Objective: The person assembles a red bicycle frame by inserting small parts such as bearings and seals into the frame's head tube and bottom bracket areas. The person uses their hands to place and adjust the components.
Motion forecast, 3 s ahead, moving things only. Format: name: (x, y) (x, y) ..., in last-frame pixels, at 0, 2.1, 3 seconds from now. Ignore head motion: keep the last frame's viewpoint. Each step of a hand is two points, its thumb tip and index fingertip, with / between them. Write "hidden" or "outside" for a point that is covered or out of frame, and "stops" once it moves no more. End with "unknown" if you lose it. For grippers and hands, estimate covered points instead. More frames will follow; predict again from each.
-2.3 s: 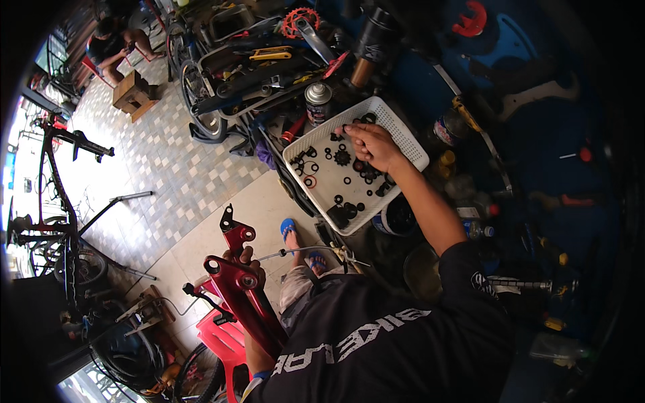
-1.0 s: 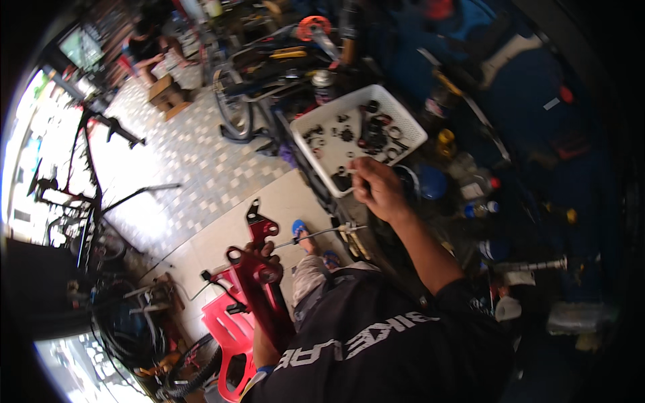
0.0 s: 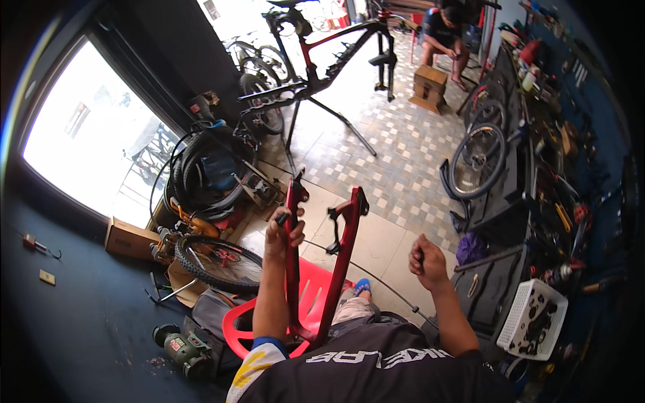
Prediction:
red bicycle seatstay assembly: (321, 267) (294, 95) (244, 70)
small black pivot bolts: (418, 257) (250, 126) hidden
left hand: (271, 226)/(289, 212) (244, 122)/(251, 124) (240, 69)/(246, 71)
right hand: (423, 235)/(418, 250) (292, 90)/(297, 94) (257, 99)/(261, 105)

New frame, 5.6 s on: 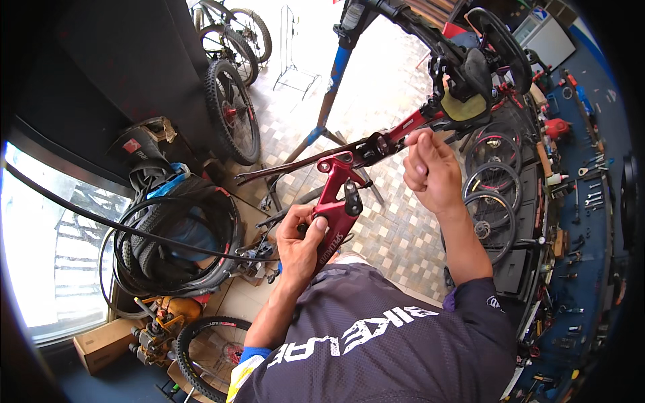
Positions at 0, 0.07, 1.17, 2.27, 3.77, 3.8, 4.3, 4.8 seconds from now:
red bicycle seatstay assembly: (336, 207) (336, 210) (333, 218) (328, 215) (334, 228) (333, 229) (311, 212) (311, 216)
small black pivot bolts: hidden hidden (303, 250) (299, 251) (290, 266) (290, 266) (295, 265) hidden
small metal washer: (422, 132) (422, 135) (345, 218) (318, 227) hidden hidden hidden (328, 263)
left hand: (323, 216)/(320, 214) (322, 222)/(318, 221) (319, 252)/(315, 244) (324, 245)/(315, 234) (314, 257)/(305, 248) (315, 258)/(306, 248) (321, 263)/(305, 251) (329, 286)/(322, 259)
right hand: (408, 156)/(393, 157) (427, 140)/(413, 146) (352, 215)/(342, 212) (331, 228)/(318, 228) (340, 246)/(324, 243) (342, 246)/(325, 243) (351, 276)/(333, 251) (363, 279)/(335, 260)

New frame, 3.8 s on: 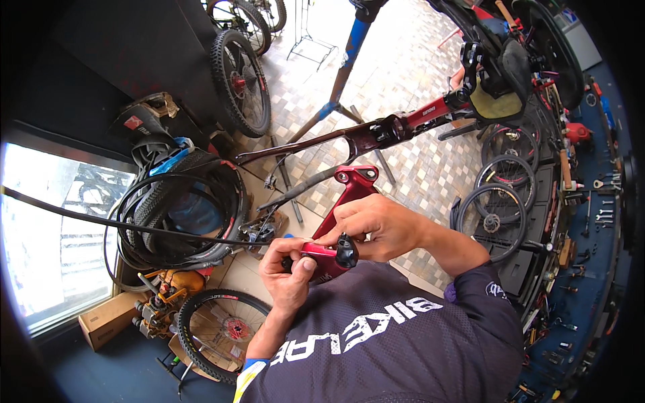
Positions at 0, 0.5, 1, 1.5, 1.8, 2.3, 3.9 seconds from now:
red bicycle seatstay assembly: (336, 228) (312, 209) (312, 213) (313, 216) (319, 219) (320, 209) (319, 208)
small black pivot bolts: (286, 264) (291, 265) hidden hidden hidden hidden (314, 259)
left hand: (313, 258)/(305, 245) (319, 266)/(303, 250) (326, 288)/(320, 263) (330, 292)/(323, 267) (330, 295)/(323, 269) (335, 283)/(329, 259) (345, 252)/(335, 236)
right hand: (344, 248)/(325, 245) (349, 284)/(333, 253) (362, 286)/(332, 268) (363, 293)/(336, 274) (360, 296)/(333, 275) (364, 285)/(338, 266) (310, 162)/(315, 155)

